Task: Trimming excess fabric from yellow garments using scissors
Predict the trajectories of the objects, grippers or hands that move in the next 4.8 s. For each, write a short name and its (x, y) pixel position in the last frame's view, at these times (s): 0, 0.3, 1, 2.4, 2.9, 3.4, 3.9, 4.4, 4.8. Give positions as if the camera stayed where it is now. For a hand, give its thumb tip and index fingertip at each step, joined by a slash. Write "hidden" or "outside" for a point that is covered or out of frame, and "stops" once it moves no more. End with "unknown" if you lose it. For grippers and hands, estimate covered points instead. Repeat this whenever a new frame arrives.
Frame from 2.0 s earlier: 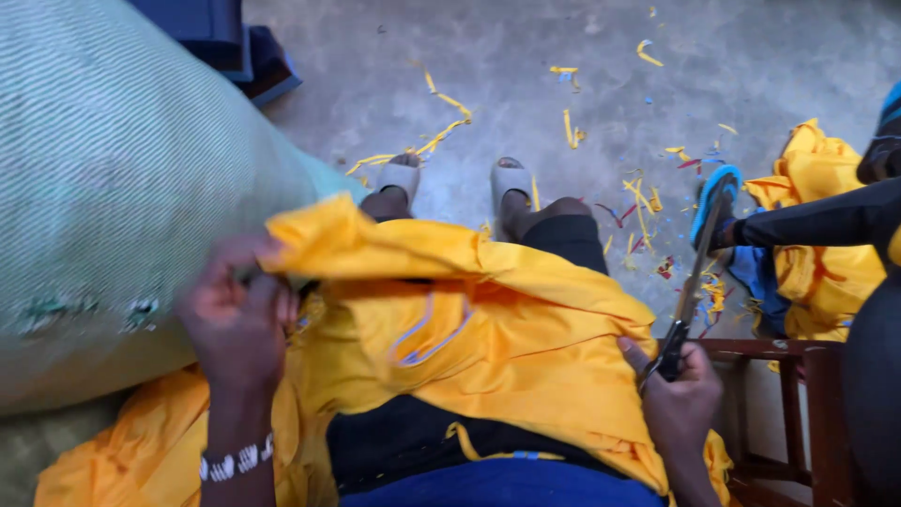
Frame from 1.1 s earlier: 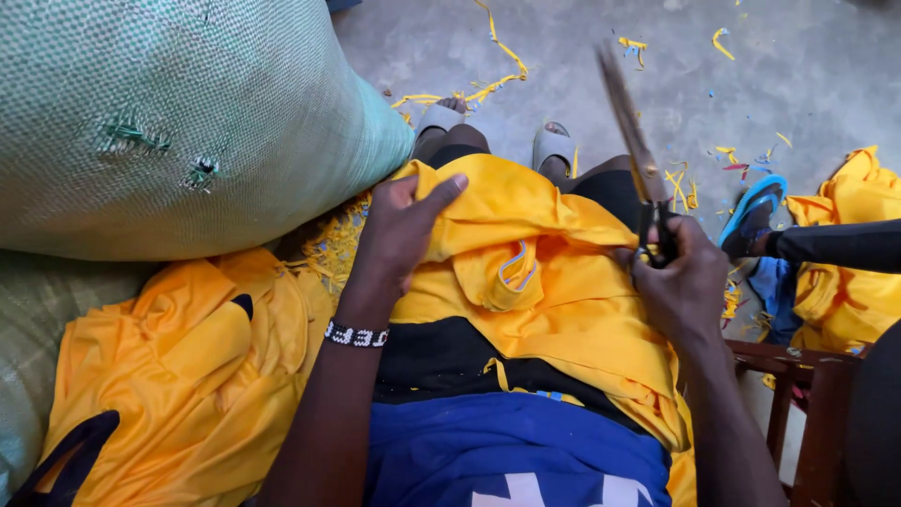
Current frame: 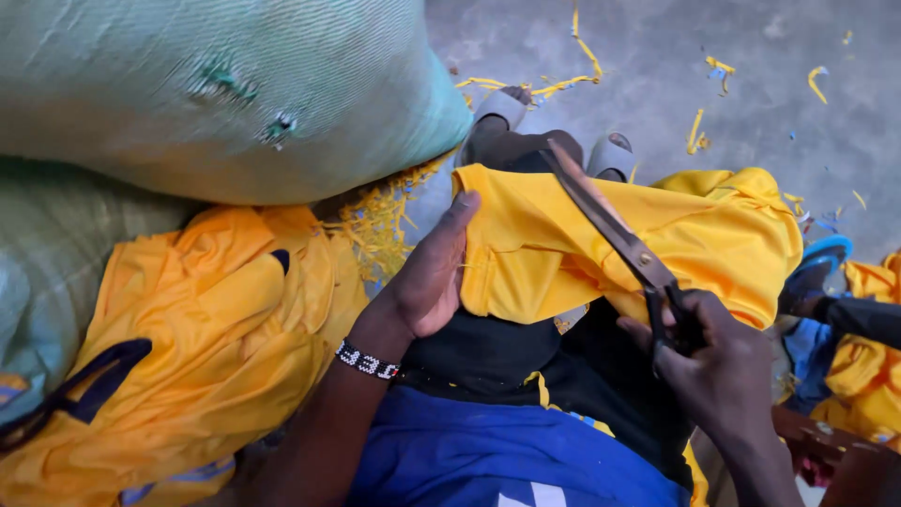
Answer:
large black-handled scissors: (636, 253) (579, 245) (608, 270) (552, 289) (605, 286) (613, 309) (609, 306) (629, 292) (639, 292)
yellow jersey with blue trim: (648, 232) (612, 233) (624, 251) (637, 268) (637, 261) (636, 268) (626, 273) (634, 266) (640, 263)
left hand: (476, 196)/(526, 191) (427, 245)/(429, 227) (470, 282)/(467, 276) (457, 277)/(466, 280) (467, 291)/(470, 267) (447, 282)/(454, 284) (442, 292)/(461, 291) (414, 272)/(421, 277) (341, 247)/(342, 251)
right hand: (630, 329)/(671, 330) (602, 320)/(634, 310) (656, 350)/(678, 331) (589, 361)/(648, 326) (644, 359)/(719, 352) (658, 370)/(729, 368) (704, 371)/(720, 355) (657, 368)/(737, 364) (672, 360)/(744, 365)

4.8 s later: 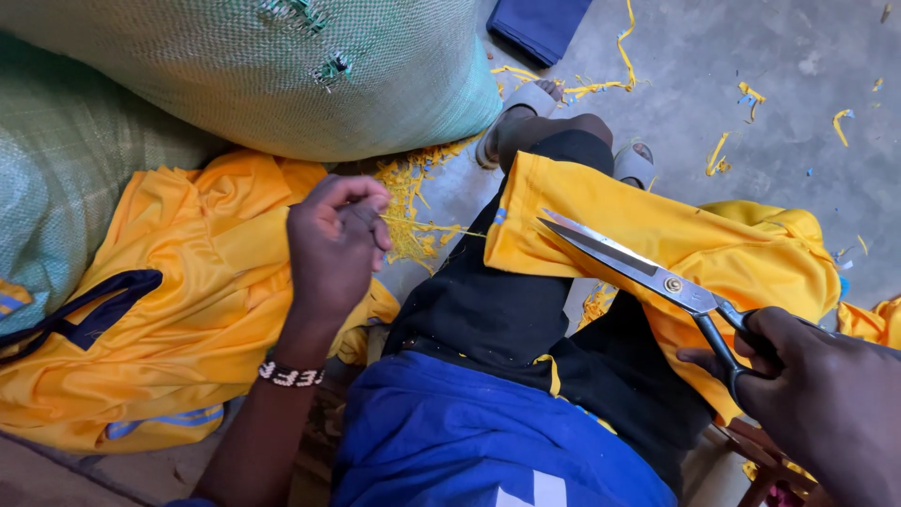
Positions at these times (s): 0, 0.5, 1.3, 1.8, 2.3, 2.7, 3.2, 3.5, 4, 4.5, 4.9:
large black-handled scissors: (669, 283) (653, 274) (585, 253) (657, 261) (651, 271) (633, 283) (634, 280) (620, 275) (619, 273) (633, 278) (640, 279)
yellow jersey with blue trim: (690, 246) (684, 247) (663, 237) (683, 242) (691, 247) (696, 251) (691, 252) stops
left hand: (383, 197)/(385, 201) (357, 168)/(360, 173) (423, 149)/(428, 152) (487, 221)/(489, 205) (521, 239)/(514, 234) (504, 222)/(506, 234) (494, 228)/(501, 229) (501, 230)/(502, 233) (494, 230)/(499, 232) stops
right hand: (695, 352)/(767, 364) (719, 351)/(746, 355) (658, 329)/(673, 317) (719, 339)/(730, 341) (698, 348)/(726, 364) (706, 368)/(721, 366) (727, 367)/(733, 348) (712, 351)/(715, 330) (709, 353)/(711, 322) (726, 344)/(740, 343) (738, 362)/(748, 342)

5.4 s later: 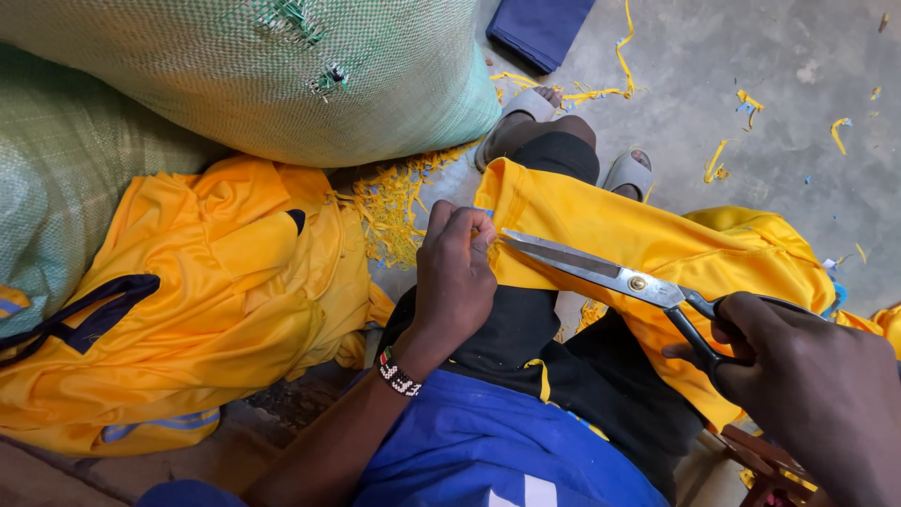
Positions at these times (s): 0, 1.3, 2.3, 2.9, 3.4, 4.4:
large black-handled scissors: (635, 283) (638, 273) (677, 165) (638, 152) (630, 145) (620, 159)
yellow jersey with blue trim: (679, 258) (683, 260) (705, 223) (707, 226) (707, 222) (708, 244)
left hand: (481, 235)/(488, 236) (497, 263)/(470, 260) (553, 226)/(592, 189) (573, 242)/(588, 222) (564, 227)/(568, 229) (568, 246)/(567, 229)
right hand: (694, 354)/(746, 349) (645, 346)/(706, 367) (616, 255)/(645, 265) (592, 238)/(610, 243) (590, 232)/(608, 237) (586, 243)/(601, 247)

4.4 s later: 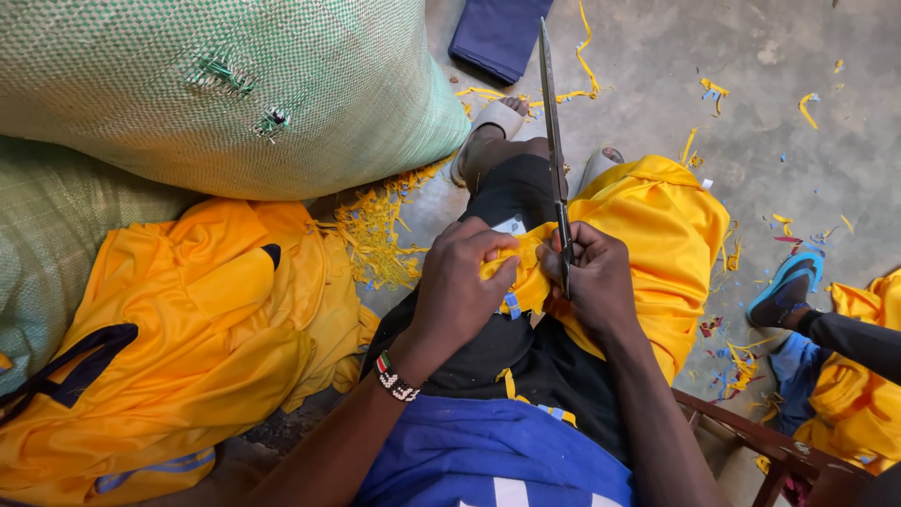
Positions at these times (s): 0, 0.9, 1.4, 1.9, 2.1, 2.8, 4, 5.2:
large black-handled scissors: (556, 169) (554, 168) (555, 171) (556, 170) (550, 172) (550, 173) (542, 182) (542, 181)
left hand: (513, 258)/(511, 242) (512, 250)/(509, 242) (517, 277)/(515, 251) (515, 264)/(511, 261) (513, 259)/(509, 261) (514, 269)/(508, 235) (516, 258)/(514, 239) (508, 275)/(500, 248)

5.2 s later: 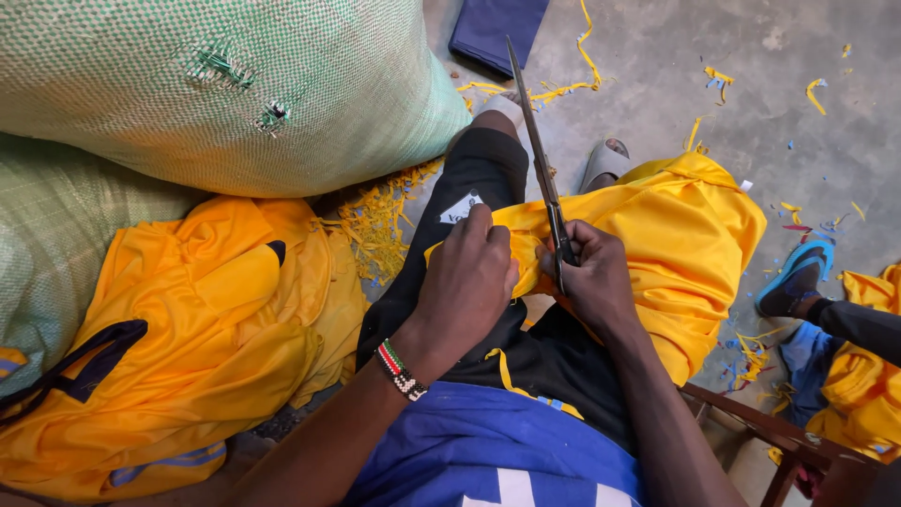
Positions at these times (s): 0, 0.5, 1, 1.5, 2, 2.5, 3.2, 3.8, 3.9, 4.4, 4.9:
large black-handled scissors: (542, 169) (546, 169) (577, 220) (599, 277) (598, 267) (604, 245) (608, 239) (562, 194) (543, 193) (701, 182) (626, 227)
yellow jersey with blue trim: (655, 239) (656, 245) (645, 239) (641, 244) (639, 238) (636, 231) (644, 234) (651, 227) (646, 232) (647, 234) (637, 222)
left hand: (508, 264)/(500, 236) (503, 220)/(504, 224) (479, 201)/(489, 209) (470, 199)/(475, 206) (428, 185)/(435, 191) (538, 235)/(554, 221) (527, 257)/(534, 243) (371, 226)/(346, 209) (401, 236)/(396, 233) (571, 242)/(543, 223) (548, 257)/(497, 153)
right hand: (538, 255)/(549, 257) (541, 260)/(551, 257) (584, 296)/(620, 291) (636, 362)/(682, 359) (621, 350)/(675, 343) (594, 320)/(667, 341) (601, 312)/(645, 316) (541, 267)/(573, 267) (540, 273)/(562, 266) (585, 288)/(639, 301) (578, 314)/(604, 314)

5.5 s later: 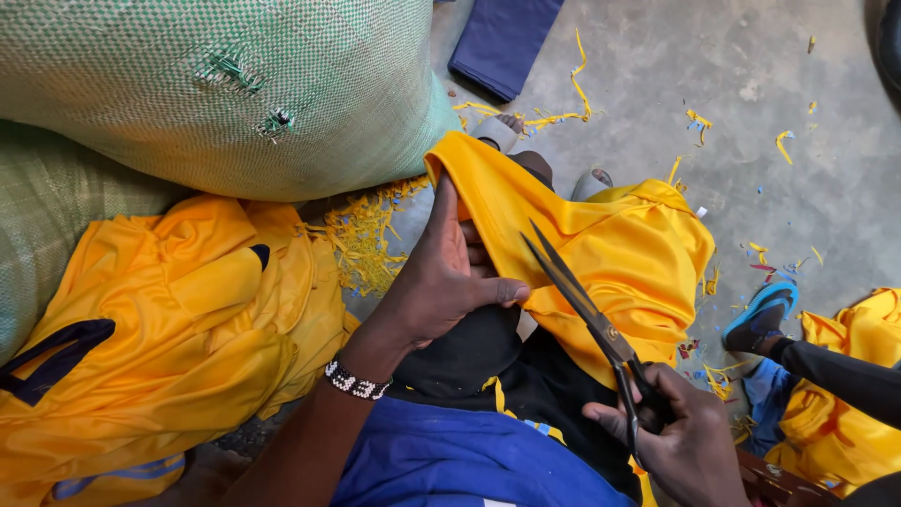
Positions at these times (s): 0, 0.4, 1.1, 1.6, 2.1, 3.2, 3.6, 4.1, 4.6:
large black-handled scissors: (600, 327) (592, 326) (578, 320) (580, 313) (584, 336) (577, 330) (571, 323) (568, 327) (555, 311)
yellow jersey with blue trim: (608, 256) (609, 255) (606, 250) (613, 254) (608, 251) (628, 267) stops
left hand: (527, 288)/(454, 157) (532, 280)/(466, 149) (544, 294)/(494, 158) (542, 275)/(533, 198) (529, 283)/(481, 167) (521, 268)/(527, 217) (542, 301)/(538, 213) (518, 275)/(521, 222) (524, 290)/(512, 201)
right hand: (588, 414)/(642, 416) (575, 413)/(630, 407) (555, 421)/(626, 384) (562, 403)/(636, 394) (556, 439)/(633, 411) (550, 426)/(626, 414) (539, 427)/(618, 403) (540, 425)/(610, 412) (536, 398)/(610, 387)

